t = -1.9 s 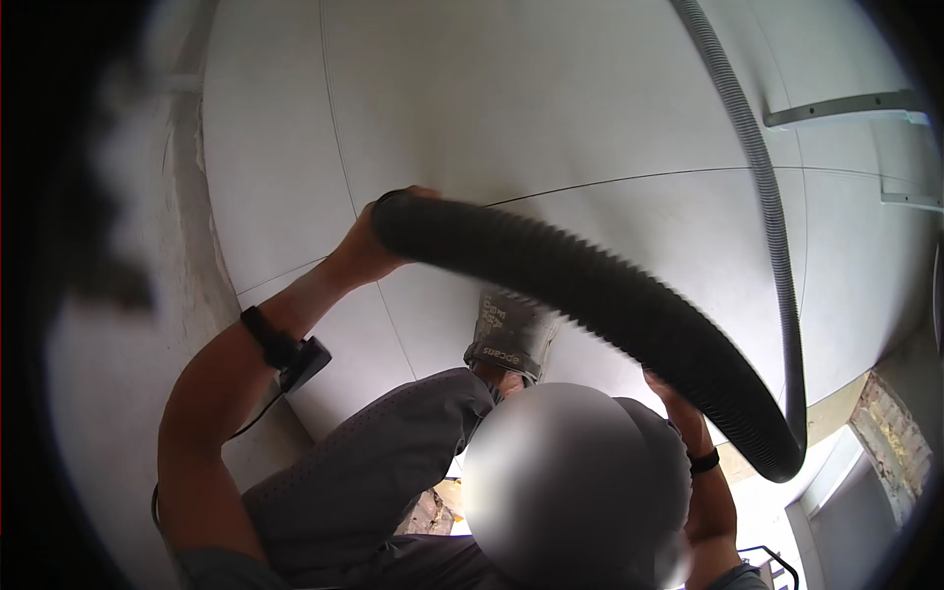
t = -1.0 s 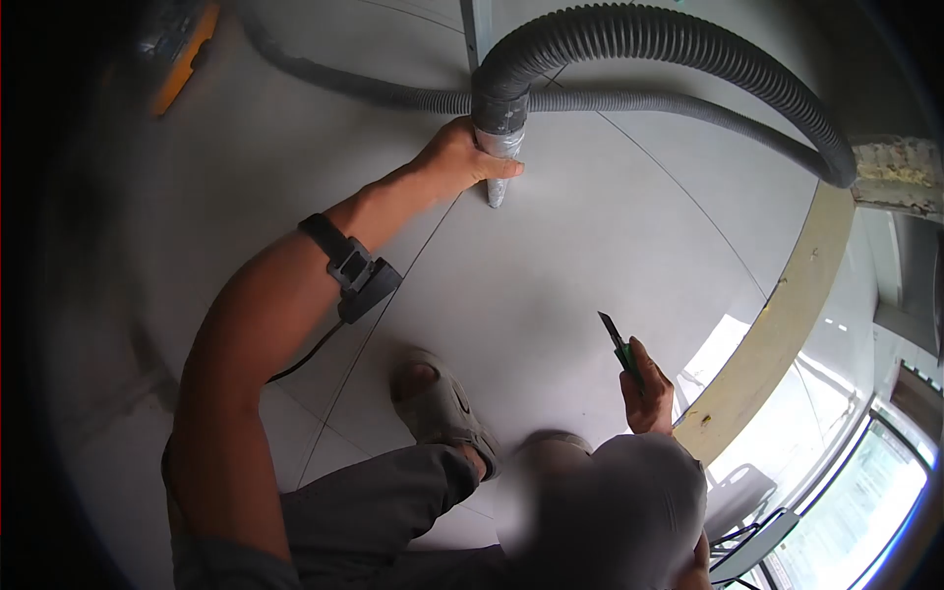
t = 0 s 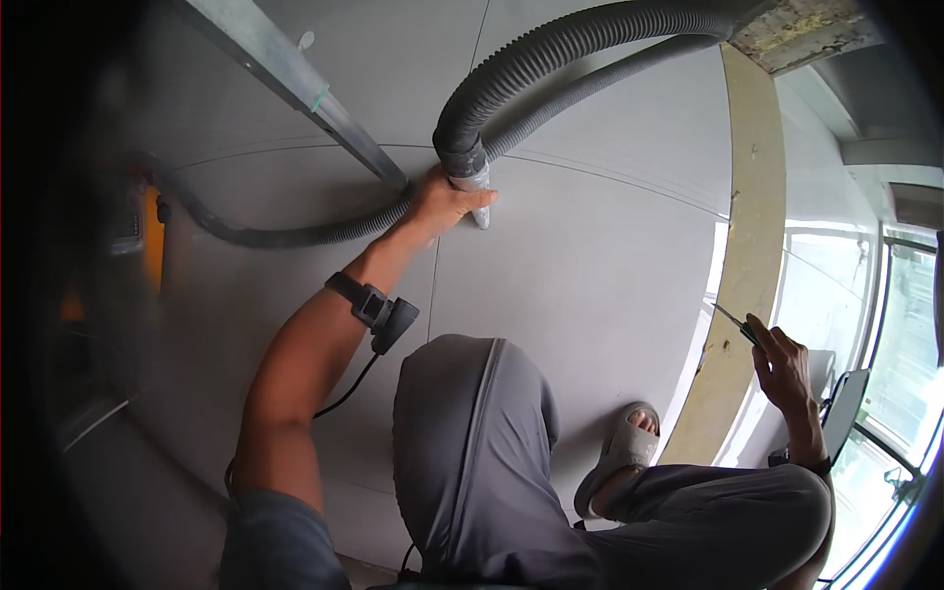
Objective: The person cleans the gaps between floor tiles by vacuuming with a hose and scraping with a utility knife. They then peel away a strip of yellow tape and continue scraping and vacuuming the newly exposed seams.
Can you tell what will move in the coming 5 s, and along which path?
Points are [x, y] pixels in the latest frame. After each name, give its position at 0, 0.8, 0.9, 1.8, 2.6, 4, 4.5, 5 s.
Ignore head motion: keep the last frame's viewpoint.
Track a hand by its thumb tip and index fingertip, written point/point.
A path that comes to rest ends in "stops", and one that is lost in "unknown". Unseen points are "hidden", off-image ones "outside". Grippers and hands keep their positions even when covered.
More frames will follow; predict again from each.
grey ribbed vacuum hose with taped nozzle: [462, 130] [630, 89] [652, 97] [725, 140] [745, 171] [372, 144] [394, 110] [556, 96]
green utility knife: [748, 332] [745, 310] [745, 313] [737, 338] [738, 331] [559, 179] [593, 176] [768, 231]
left hand: [494, 200]/[483, 172] [668, 174]/[646, 149] [684, 178]/[664, 154] [727, 211]/[712, 190] [738, 217]/[729, 197] [459, 177]/[445, 155] [490, 157]/[476, 134] [619, 172]/[608, 163]
right hand: [760, 351]/[753, 315] [748, 331]/[753, 299] [748, 331]/[753, 299] [739, 356]/[742, 326] [742, 350]/[745, 320] [594, 193]/[556, 176] [616, 190]/[579, 171] [788, 252]/[773, 230]

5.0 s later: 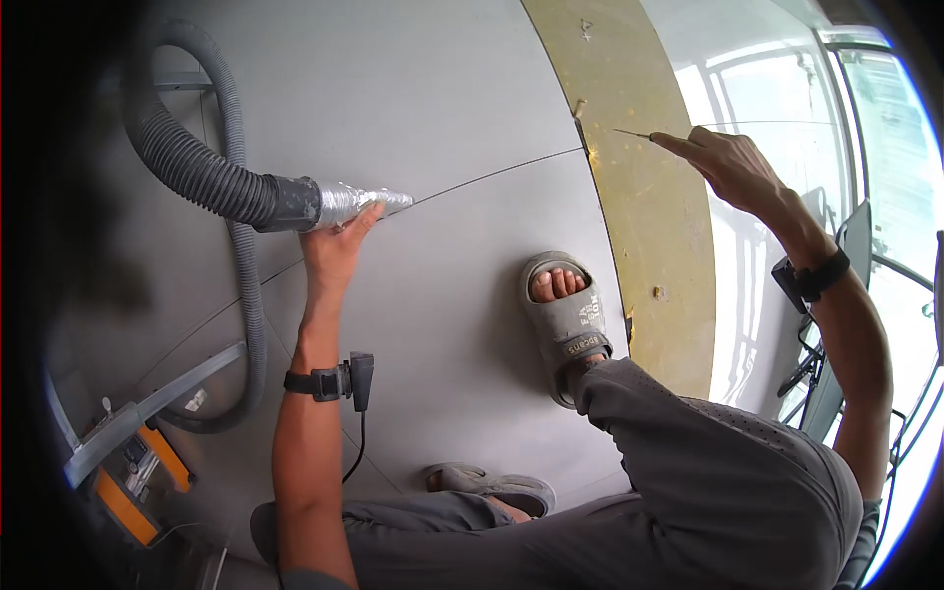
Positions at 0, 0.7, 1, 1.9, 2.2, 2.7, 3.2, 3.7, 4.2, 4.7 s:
grey ribbed vacuum hose with taped nozzle: [254, 199] [448, 83] [517, 40] [607, 139] [623, 138] [656, 196] outside [363, 13] [393, 59] [398, 66]
green utility knife: [652, 137] [683, 247] [688, 266] [679, 289] [643, 296] [652, 340] [650, 299] [550, 153] [544, 139] [562, 166]
left hand: [376, 204]/[362, 199] [531, 147]/[514, 132] [565, 127]/[545, 108] [616, 229]/[610, 212] [625, 227]/[622, 211] [636, 255]/[639, 241] [509, 83]/[501, 76] [451, 71]/[445, 65] [469, 94]/[461, 81] [481, 97]/[473, 82]
right hand: [697, 155]/[657, 134] [700, 277]/[687, 246] [704, 296]/[693, 265] [692, 321]/[684, 291] [650, 325]/[637, 285] [669, 377]/[657, 345] [665, 337]/[660, 302] [577, 203]/[556, 157] [580, 192]/[555, 145] [596, 225]/[573, 169]

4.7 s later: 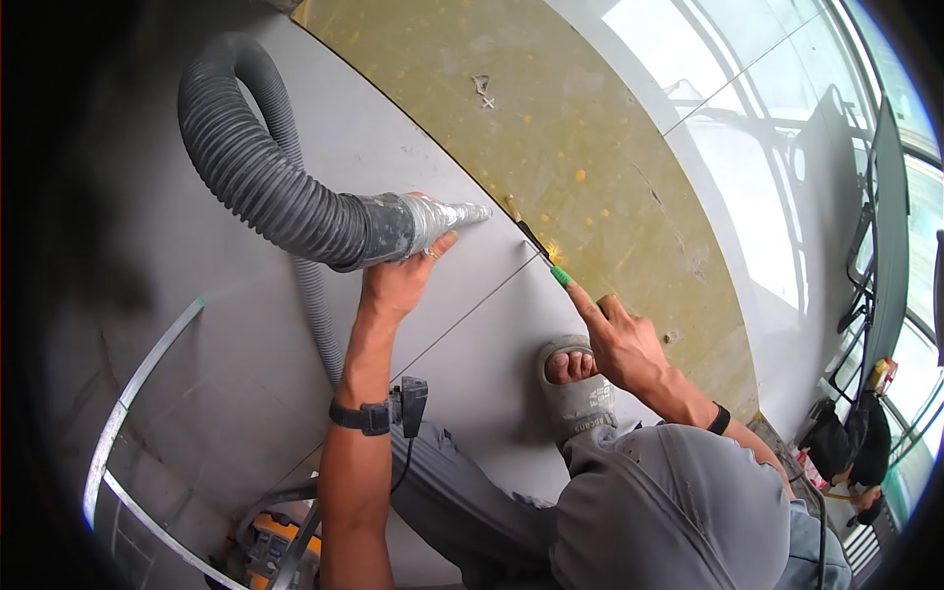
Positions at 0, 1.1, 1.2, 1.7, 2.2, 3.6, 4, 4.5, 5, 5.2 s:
grey ribbed vacuum hose with taped nozzle: [342, 232] [351, 246] [287, 183] [372, 242] [331, 193] [288, 49] [214, 48] [135, 170] [149, 53] outside
green utility knife: [561, 274] [612, 224] [610, 223] [596, 222] [588, 214] [598, 127] [602, 128] stops
left hand: [451, 234]/[436, 212] [497, 218]/[480, 182] [467, 185]/[452, 160] [499, 225]/[470, 204] [464, 179]/[408, 163] [379, 73]/[338, 39] [304, 51]/[268, 45] [250, 154]/[231, 147] [239, 39]/[214, 44] [265, 19]/[237, 31]
right hand: [599, 338]/[572, 286] [631, 278]/[625, 231] [628, 275]/[625, 228] [617, 276]/[609, 227] [611, 268]/[602, 221] [606, 169]/[612, 129] [609, 170]/[617, 130] stops

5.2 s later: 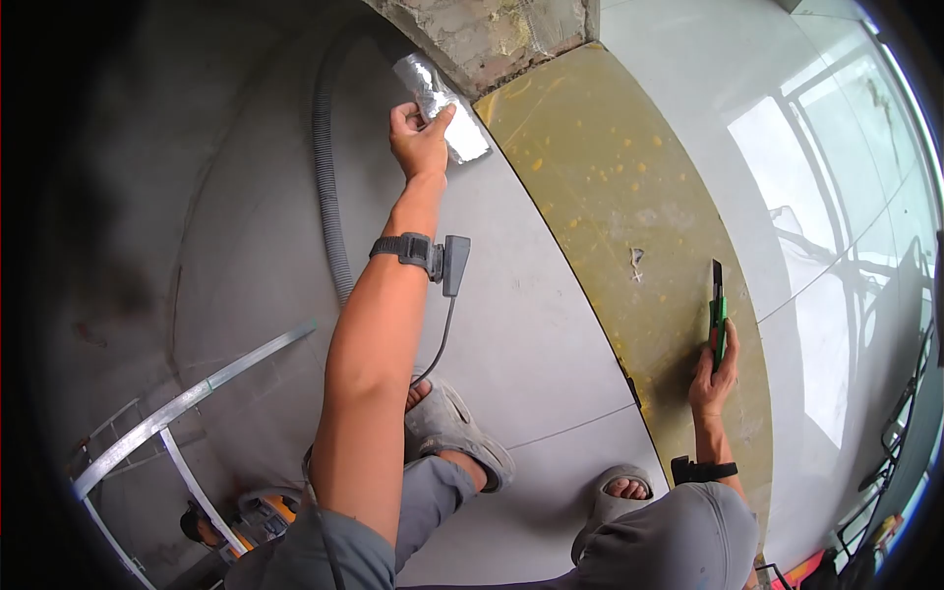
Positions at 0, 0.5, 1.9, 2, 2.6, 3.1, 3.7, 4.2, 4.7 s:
grey ribbed vacuum hose with taped nozzle: [395, 47] [376, 69] [374, 140] [370, 170] [408, 222] [411, 221] [419, 239] [311, 312] [283, 300]
green utility knife: [718, 313] [718, 314] [719, 313] [719, 313] [718, 315] [719, 315] [715, 313] [509, 163] [491, 145]
left hand: [454, 110]/[422, 107] [425, 155]/[423, 143] [472, 136]/[451, 132] [478, 159]/[458, 155] [509, 195]/[490, 186] [509, 196]/[491, 192] [532, 241]/[519, 233] [456, 270]/[445, 261] [422, 272]/[414, 267]
right hand: [710, 350]/[728, 320] [710, 350]/[730, 320] [710, 352]/[727, 324] [710, 352]/[727, 323] [711, 350]/[729, 321] [710, 349]/[729, 320] [709, 351]/[726, 321] [551, 199]/[522, 165] [528, 170]/[508, 140]

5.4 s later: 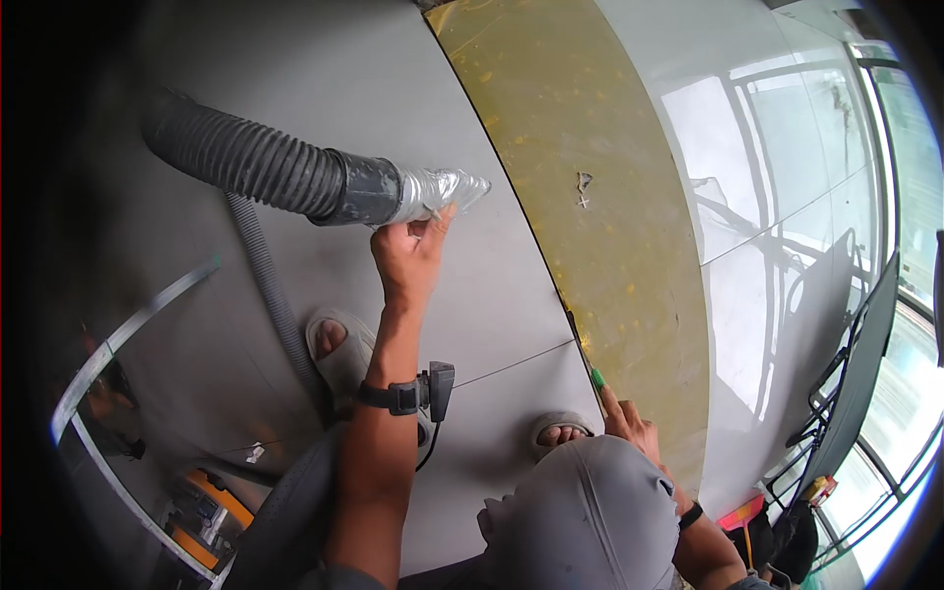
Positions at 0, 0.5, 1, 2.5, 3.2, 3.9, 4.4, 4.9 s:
grey ribbed vacuum hose with taped nozzle: [325, 183] [341, 150] [255, 91] [287, 9] outside outside [361, 166] [406, 329]
green utility knife: [597, 379] [621, 363] [536, 338] [479, 338] [479, 338] [479, 338] [467, 336] [458, 357]
left hand: [450, 209]/[436, 202] [480, 172]/[460, 167] [397, 107]/[372, 98] [384, 56]/[358, 49] [398, 27]/[372, 24] [411, 25]/[384, 18] [457, 164]/[441, 156] [485, 309]/[479, 295]
right hand: [611, 426]/[607, 386] [621, 408]/[632, 373] [564, 377]/[562, 339] [462, 149]/[468, 96] [470, 145]/[472, 98] [476, 157]/[479, 114] [478, 372]/[464, 334] [482, 371]/[462, 345]

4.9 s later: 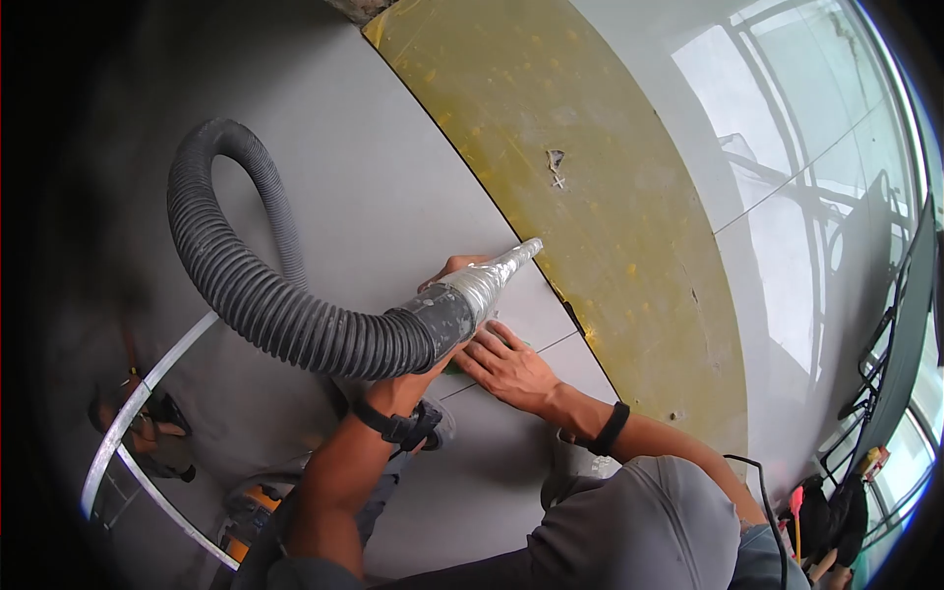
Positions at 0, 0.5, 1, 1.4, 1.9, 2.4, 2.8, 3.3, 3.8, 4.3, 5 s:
grey ribbed vacuum hose with taped nozzle: [398, 341] [450, 386] [122, 216] [112, 218] [152, 162] [122, 273] [124, 264] [135, 268] [127, 250] [146, 173] [191, 81]
green utility knife: [454, 363] [482, 296] [516, 216] [583, 300] [854, 91] outside [254, 71] [219, 87] [208, 93] [212, 92] [242, 90]
left hand: [476, 311]/[467, 298] [502, 367]/[509, 336] [248, 281]/[245, 262] [198, 248]/[195, 234] [190, 165]/[180, 163] [148, 224]/[145, 235] [153, 227]/[149, 235] [155, 227]/[153, 232] [155, 203]/[155, 203] [177, 143]/[175, 144] [224, 62]/[220, 66]
right hand: [483, 374]/[459, 350] [531, 388]/[514, 368] [541, 244]/[532, 209] [592, 327]/[590, 291] [922, 174]/[874, 79] outside [247, 79]/[246, 64] [209, 92]/[210, 80] [200, 97]/[199, 85] [207, 99]/[206, 82] [239, 99]/[241, 78]

